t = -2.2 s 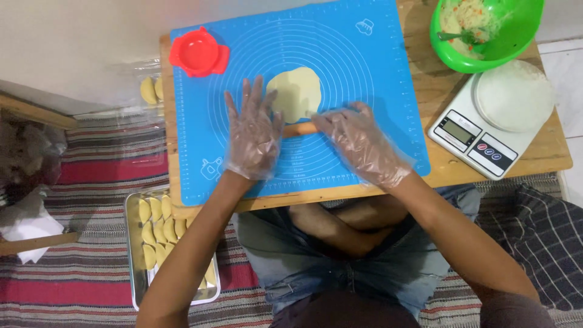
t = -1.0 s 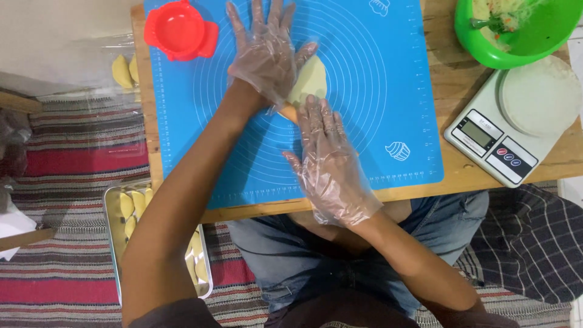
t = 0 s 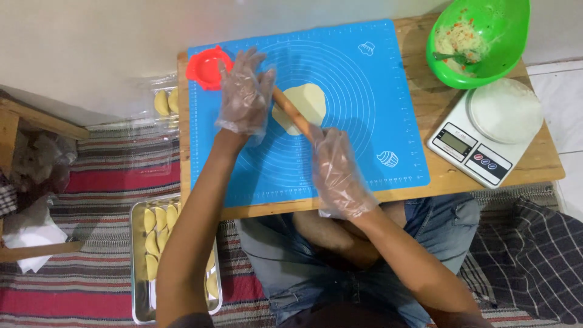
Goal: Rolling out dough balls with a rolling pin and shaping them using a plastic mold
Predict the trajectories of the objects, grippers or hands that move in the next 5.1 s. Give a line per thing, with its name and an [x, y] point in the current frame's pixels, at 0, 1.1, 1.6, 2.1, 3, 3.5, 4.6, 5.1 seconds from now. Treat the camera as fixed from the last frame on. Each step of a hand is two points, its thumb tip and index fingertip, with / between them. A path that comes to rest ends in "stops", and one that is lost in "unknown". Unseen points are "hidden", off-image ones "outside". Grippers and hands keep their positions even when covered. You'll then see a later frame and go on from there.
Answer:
wooden rolling pin: [291, 110] [290, 134] [280, 139] [308, 119] [297, 91] [292, 75] [293, 69] [293, 69]
left hand: [272, 71]/[266, 58] [314, 67]/[292, 37] [267, 76]/[262, 63] [304, 94]/[280, 74] [305, 87]/[298, 42] [275, 55]/[276, 31] [288, 86]/[281, 92] [311, 124]/[300, 107]
right hand: [331, 139]/[299, 114] [284, 179]/[294, 143] [301, 168]/[300, 144] [319, 115]/[318, 110] [314, 65]/[317, 56] [313, 36]/[307, 27] [292, 94]/[298, 74] [305, 98]/[303, 91]

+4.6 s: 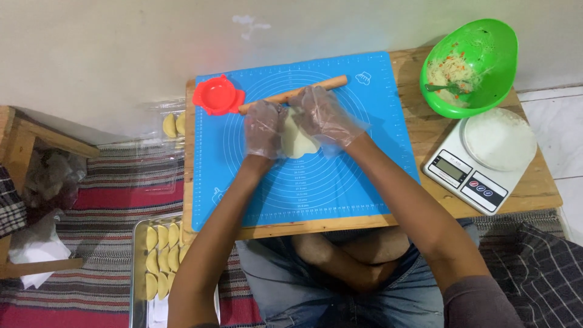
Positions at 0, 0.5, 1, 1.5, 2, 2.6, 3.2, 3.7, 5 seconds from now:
wooden rolling pin: [293, 94] [293, 94] [293, 94] [293, 94] [294, 99] [302, 128] [304, 139] [309, 144] [304, 141]
left hand: [289, 111]/[282, 117] [309, 149]/[299, 132] [282, 127]/[283, 120] [272, 115]/[274, 111] [290, 126]/[286, 119] [302, 89]/[289, 75] [306, 108]/[285, 85] [314, 122]/[297, 94] [291, 125]/[274, 107]
right hand: [293, 119]/[299, 100] [303, 124]/[302, 118] [309, 123]/[308, 123] [313, 109]/[320, 111] [316, 92]/[314, 98] [321, 128]/[319, 115] [327, 145]/[319, 117] [333, 158]/[321, 133] [329, 141]/[318, 136]

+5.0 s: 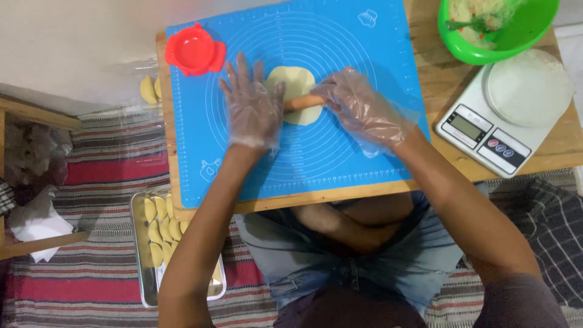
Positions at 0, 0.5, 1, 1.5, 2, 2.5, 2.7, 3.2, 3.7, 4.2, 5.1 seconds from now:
wooden rolling pin: [297, 103] [294, 87] [287, 69] [279, 58] [280, 34] stops
left hand: [280, 84]/[259, 63] [290, 59]/[269, 25] [275, 47]/[276, 17] outside/[245, 6] [274, 69]/[269, 65] [276, 61]/[274, 66] [270, 62]/[272, 64] [283, 54]/[284, 44] [292, 104]/[289, 96] [273, 77]/[270, 70] [312, 105]/[302, 72]
right hand: [325, 102]/[313, 97] [293, 50]/[316, 41] [307, 30]/[301, 30] [314, 5]/outside [304, 17]/[309, 33] [310, 34]/[288, 31] [303, 45]/[298, 44] [277, 72]/[281, 50] [292, 69]/[290, 60] [309, 68]/[303, 74] [314, 34]/[301, 17]

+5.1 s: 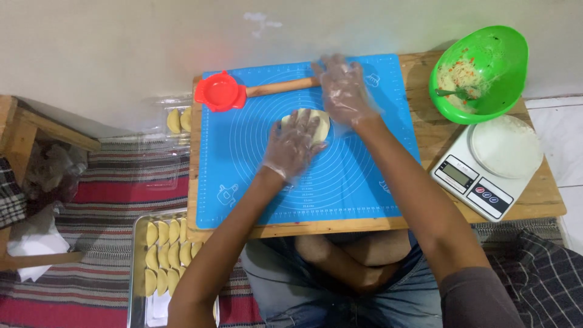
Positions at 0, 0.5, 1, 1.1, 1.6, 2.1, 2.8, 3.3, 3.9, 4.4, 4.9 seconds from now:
wooden rolling pin: [299, 84] [300, 111] [309, 128] [310, 131] [315, 140] [319, 145] [314, 161] [299, 136] [308, 132] [325, 126] [332, 128]
left hand: [323, 144]/[316, 116] [286, 119]/[284, 121] [298, 105]/[283, 83] [301, 109]/[285, 87] [306, 130]/[293, 107] [310, 143]/[304, 116] [302, 162]/[296, 139] [294, 161]/[290, 144] [312, 149]/[292, 121] [352, 158]/[319, 128] [365, 167]/[333, 137]
right hand: [329, 87]/[319, 74] [337, 110]/[323, 105] [330, 129]/[323, 108] [340, 133]/[326, 113] [354, 151]/[333, 133] [355, 157]/[336, 143] [341, 155]/[334, 149] [321, 111]/[308, 117] [286, 94]/[279, 78] [312, 98]/[300, 79] [331, 102]/[320, 78]

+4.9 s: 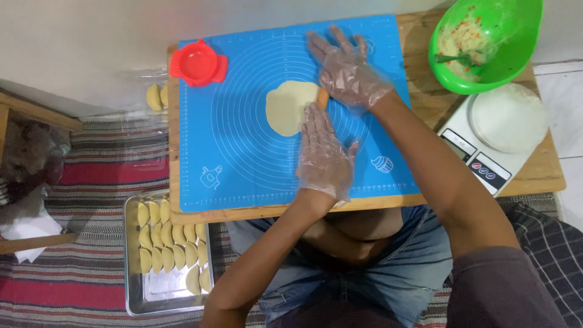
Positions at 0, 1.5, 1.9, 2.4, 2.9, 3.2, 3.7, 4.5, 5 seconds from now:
wooden rolling pin: [322, 99] [297, 95] [296, 83] [288, 67] [286, 49] [288, 50] stops
left hand: [357, 142]/[323, 109] [294, 67]/[279, 38] [286, 63]/[291, 35] [267, 18]/[253, 38] [270, 89]/[269, 92] [271, 92]/[265, 94] [274, 93]/[268, 92] [279, 84]/[279, 89] [302, 121]/[286, 100]
right hand: [321, 70]/[309, 43] [302, 63]/[314, 42] [299, 42]/[313, 45] [299, 42]/[307, 35] [316, 43]/[302, 35] [321, 48]/[305, 34] [325, 57]/[308, 39] [311, 81]/[287, 59] [289, 102]/[291, 98]

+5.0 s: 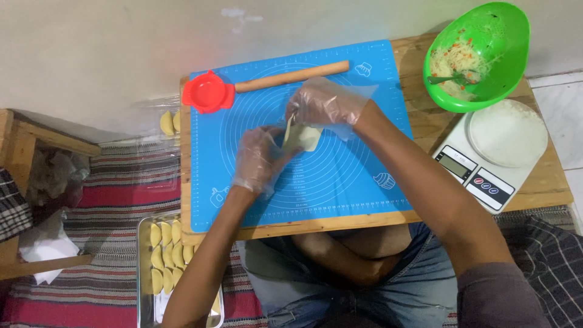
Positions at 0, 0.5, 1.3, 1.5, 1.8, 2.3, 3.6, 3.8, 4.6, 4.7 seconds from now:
wooden rolling pin: [292, 77] [292, 77] [292, 77] [292, 77] [290, 78] [289, 91] [296, 149] [295, 148] [286, 164] [283, 162]
left hand: [302, 144]/[287, 125] [285, 128]/[278, 124] [265, 109]/[268, 112] [262, 109]/[268, 110] [283, 113]/[285, 105] [259, 94]/[264, 91] [300, 119]/[297, 88] [300, 119]/[296, 88] [275, 138]/[264, 114] [269, 136]/[258, 114]
right hand: [289, 127]/[292, 123] [308, 117]/[303, 112] [295, 110]/[301, 104] [297, 103]/[304, 100] [311, 74]/[315, 77] [318, 91]/[311, 87] [300, 181]/[302, 154] [299, 172]/[306, 143] [312, 184]/[307, 165] [305, 175]/[298, 163]

